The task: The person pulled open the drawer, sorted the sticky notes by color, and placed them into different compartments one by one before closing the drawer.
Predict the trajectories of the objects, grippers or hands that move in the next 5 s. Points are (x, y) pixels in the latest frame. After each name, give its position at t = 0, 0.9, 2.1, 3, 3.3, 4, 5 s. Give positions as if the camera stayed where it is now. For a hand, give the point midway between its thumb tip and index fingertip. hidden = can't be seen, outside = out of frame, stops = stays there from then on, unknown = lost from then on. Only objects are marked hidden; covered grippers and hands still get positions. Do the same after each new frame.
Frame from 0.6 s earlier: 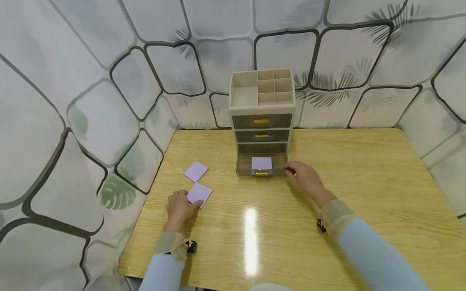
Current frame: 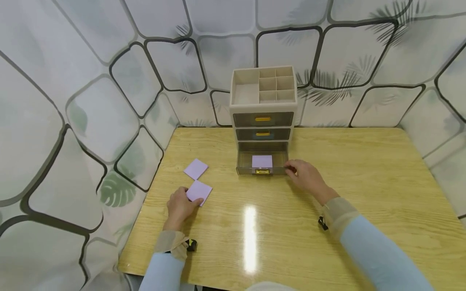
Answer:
purple sticky note pad: (199, 192) (202, 191) (219, 164) (251, 152) (259, 154) (263, 159) (264, 161)
left hand: (195, 195) (195, 190) (212, 158) (242, 145) (250, 146) (253, 153) (254, 157)

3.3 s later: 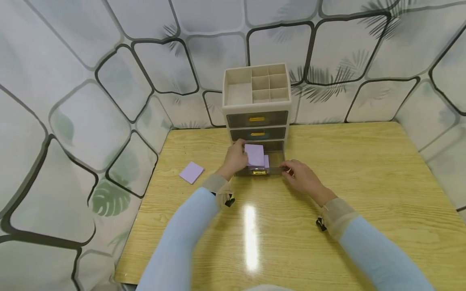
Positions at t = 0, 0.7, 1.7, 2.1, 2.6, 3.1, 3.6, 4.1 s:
left hand: (245, 147) (249, 154) (250, 158) (251, 158) (241, 152) (189, 160) (185, 176) (190, 178)

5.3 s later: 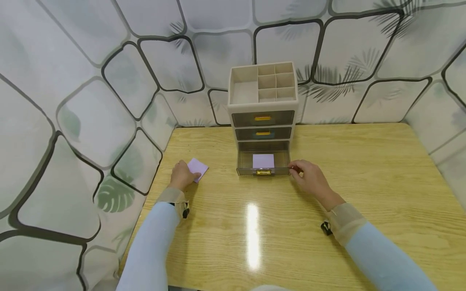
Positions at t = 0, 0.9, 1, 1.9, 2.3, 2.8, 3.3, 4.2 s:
purple sticky note pad: (197, 169) (198, 167) (198, 167) (208, 153) (225, 151) (240, 152) (250, 153) (264, 156)
left hand: (193, 170) (190, 165) (190, 164) (202, 150) (218, 147) (232, 146) (244, 146) (259, 147)

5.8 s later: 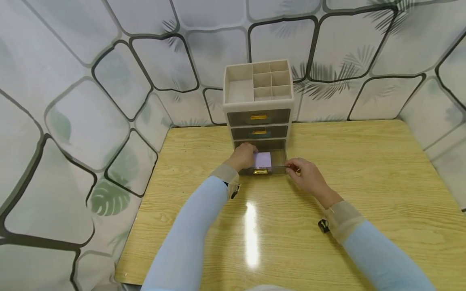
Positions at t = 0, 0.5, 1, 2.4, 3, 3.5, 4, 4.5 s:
purple sticky note pad: (261, 159) (262, 160) (260, 160) (260, 160) (260, 158) (260, 153) (260, 146) (260, 144)
translucent gray drawer with gold handle: (261, 168) (261, 168) (261, 168) (260, 167) (261, 166) (261, 161) (261, 154) (260, 150)
left hand: (255, 155) (255, 152) (240, 129) (238, 106) stops
right hand: (285, 168) (285, 167) (287, 166) (283, 169) (284, 167) (283, 160) (283, 153) (283, 147)

